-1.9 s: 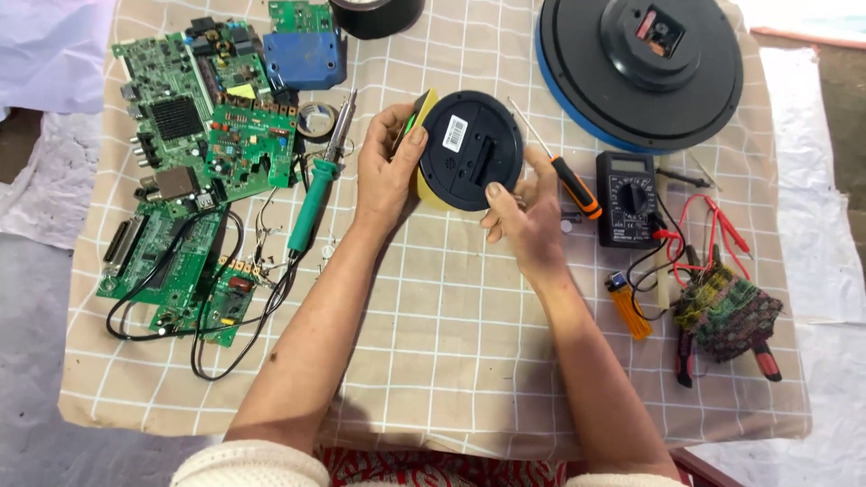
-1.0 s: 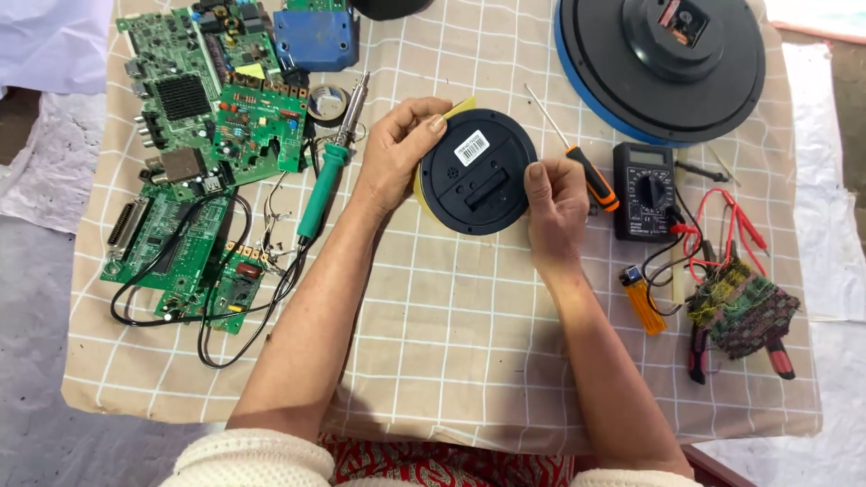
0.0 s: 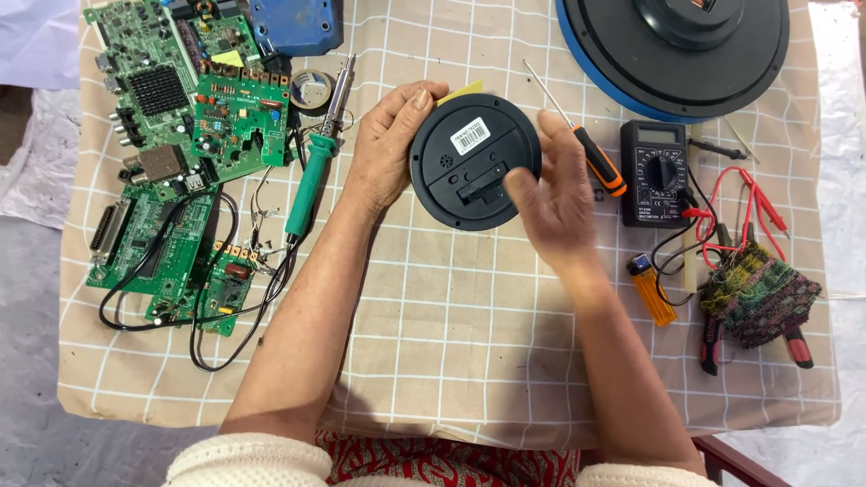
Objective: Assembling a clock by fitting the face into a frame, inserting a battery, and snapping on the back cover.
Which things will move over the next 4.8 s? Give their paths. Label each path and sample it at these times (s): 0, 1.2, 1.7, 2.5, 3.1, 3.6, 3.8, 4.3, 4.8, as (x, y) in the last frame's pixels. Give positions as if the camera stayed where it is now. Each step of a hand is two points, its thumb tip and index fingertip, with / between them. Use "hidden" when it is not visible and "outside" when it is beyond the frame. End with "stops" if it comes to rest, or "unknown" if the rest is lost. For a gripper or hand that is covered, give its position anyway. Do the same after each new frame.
round black clock back cover with barcode label: (475, 161) (471, 156) (473, 156) (474, 159) (472, 152) (493, 137) (518, 128) (479, 161) (475, 157)
left hand: (428, 98)/(444, 91) (417, 89)/(445, 90) stops
right hand: (512, 174)/(543, 119) (498, 210)/(503, 203) (496, 214)/(499, 196) (488, 223)/(501, 204) (492, 221)/(507, 203) (518, 218)/(536, 190) (547, 209)/(557, 183) (500, 232)/(514, 210) (494, 226)/(511, 207)

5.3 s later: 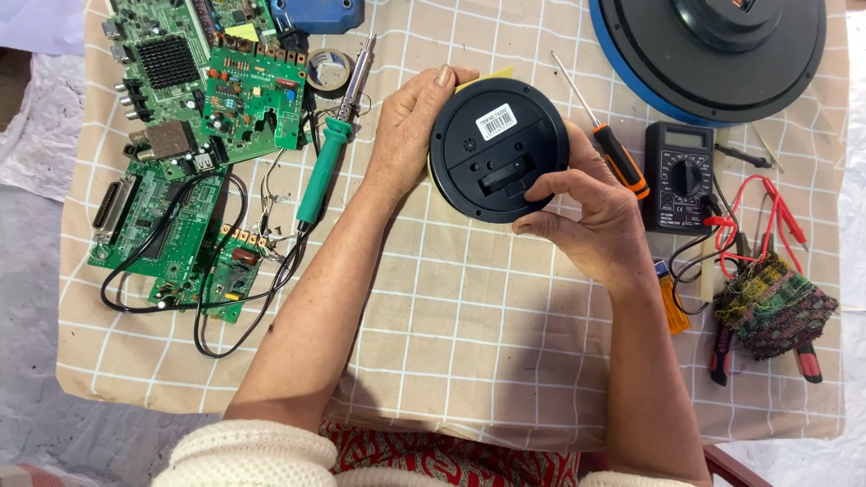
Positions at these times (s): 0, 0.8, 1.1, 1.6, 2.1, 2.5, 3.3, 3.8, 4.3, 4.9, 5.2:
round black clock back cover with barcode label: (499, 149) (497, 149) (497, 147) (498, 152) (496, 148) (498, 146) (501, 146) (503, 143) (531, 132) (502, 146) (500, 147)
right hand: (513, 224)/(529, 204) (513, 224)/(527, 201) (510, 221)/(527, 200) (475, 214)/(504, 211) (470, 210)/(501, 211) (474, 209)/(504, 209) (484, 212)/(510, 207) (487, 209)/(508, 211) (506, 197)/(531, 203) (486, 206)/(504, 213) (487, 207)/(504, 214)

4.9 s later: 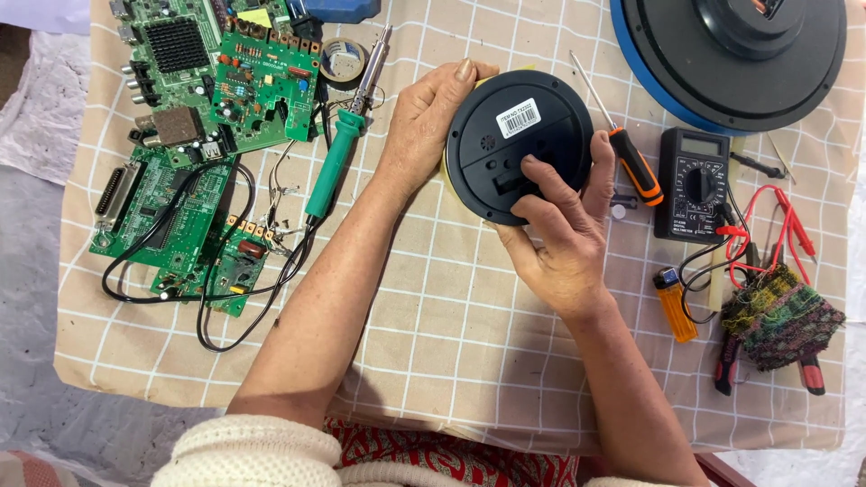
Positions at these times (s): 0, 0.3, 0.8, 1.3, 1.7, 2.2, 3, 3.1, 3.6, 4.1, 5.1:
round black clock back cover with barcode label: (520, 146) (518, 147) (515, 150) (513, 150) (510, 156) (509, 160) (508, 167) (509, 170) (526, 190) (529, 192) (503, 198)
yellow round clock body: (507, 149) (509, 148) (507, 150) (508, 149) (506, 152) (507, 154) (505, 161) (505, 166) (519, 188) (522, 190) (498, 195)
left hand: (471, 67)/(499, 78) (470, 69)/(498, 76) (474, 72)/(498, 79) (482, 89)/(497, 77) (478, 101)/(489, 78) (466, 80)/(493, 81) (474, 84)/(492, 87) (470, 80)/(482, 79) (478, 431)/(430, 438) (555, 316)/(550, 316) (460, 115)/(501, 109)
right hand: (500, 207)/(519, 215) (501, 208)/(519, 216) (494, 214)/(517, 214) (485, 225)/(512, 214) (563, 172)/(577, 138) (551, 182)/(568, 157) (563, 175)/(567, 160) (569, 173)/(572, 159) (569, 162)/(565, 155) (574, 168)/(562, 161) (554, 174)/(548, 156)

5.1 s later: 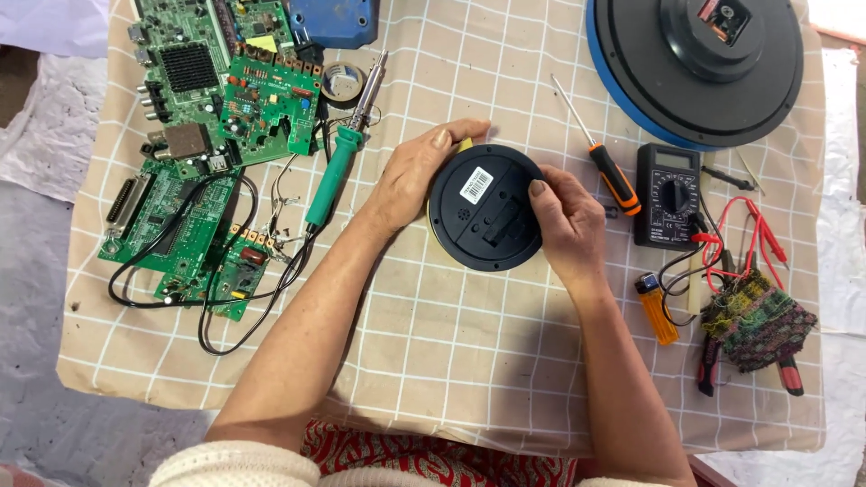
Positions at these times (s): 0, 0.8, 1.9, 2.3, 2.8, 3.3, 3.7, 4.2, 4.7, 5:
round black clock back cover with barcode label: (490, 207) (491, 206) (578, 157) (532, 182) (500, 209) (502, 208) (499, 205) (504, 199) (503, 208) (503, 209)
left hand: (447, 129)/(486, 124) (443, 126)/(477, 122) (451, 132)/(484, 126) (446, 131)/(477, 124) (465, 142)/(482, 145) (468, 144)/(481, 146) (464, 142)/(477, 144) (458, 138)/(480, 147) (476, 159)/(482, 149) (476, 158)/(482, 150)
right hand: (537, 184)/(531, 167) (457, 262)/(466, 251) (569, 205)/(579, 208) (502, 233)/(520, 231) (461, 251)/(472, 250) (461, 250)/(472, 245) (553, 194)/(566, 185) (555, 194)/(564, 181) (554, 198)/(561, 187) (553, 199)/(559, 189)

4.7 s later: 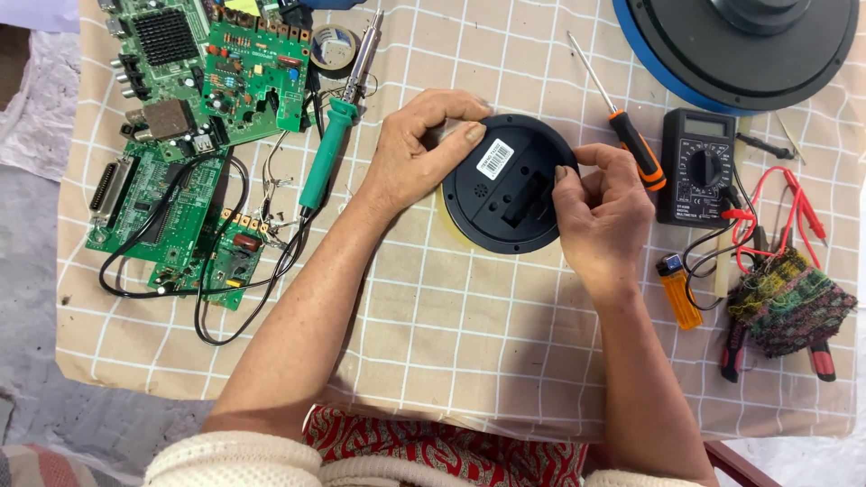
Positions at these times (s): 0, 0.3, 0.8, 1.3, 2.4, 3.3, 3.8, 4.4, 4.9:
round black clock back cover with barcode label: (510, 183) (510, 183) (506, 183) (487, 186) (491, 178) stops
yellow round clock body: (499, 187) (501, 187) (499, 184) (484, 182) stops
left hand: (479, 128)/(487, 116) (479, 127)/(487, 118) (477, 123)/(481, 112) (446, 94)/(472, 96) (451, 104)/(482, 110) (459, 99)/(474, 102) (459, 102)/(471, 109) (469, 110)/(471, 109) (469, 114)/(472, 101)
right hand: (567, 170)/(575, 158) (566, 172)/(572, 160) (560, 176)/(566, 170) (546, 189)/(551, 182) (543, 172)/(558, 174) (550, 179)/(557, 161) stops

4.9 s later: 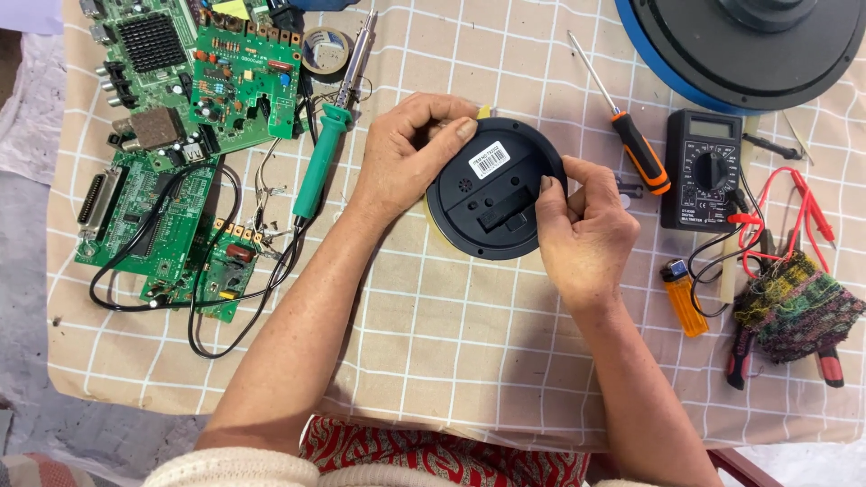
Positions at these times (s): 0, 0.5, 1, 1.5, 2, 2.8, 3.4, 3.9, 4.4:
round black clock back cover with barcode label: (497, 188) (496, 183) (501, 176) (492, 194) (492, 218) (489, 229) (490, 230) (497, 222) (504, 225)
yellow round clock body: (490, 187) (490, 183) (488, 179) (483, 199) (487, 228) (484, 237) (485, 237) (481, 238) (479, 241)
left hand: (468, 122)/(471, 108) (455, 118)/(486, 103) (429, 104)/(452, 105) (447, 105)/(473, 91) (432, 105)/(466, 98) (463, 116)/(486, 133) (464, 118)/(486, 139) (463, 114)/(489, 135) (460, 111)/(484, 130)
right hand: (554, 183)/(560, 167) (556, 166)/(583, 149) (534, 226)/(605, 118) (548, 184)/(575, 143) (535, 185)/(548, 149) (537, 195)/(551, 175) (524, 185)/(522, 163) (521, 182)/(524, 169) (531, 182)/(537, 168)

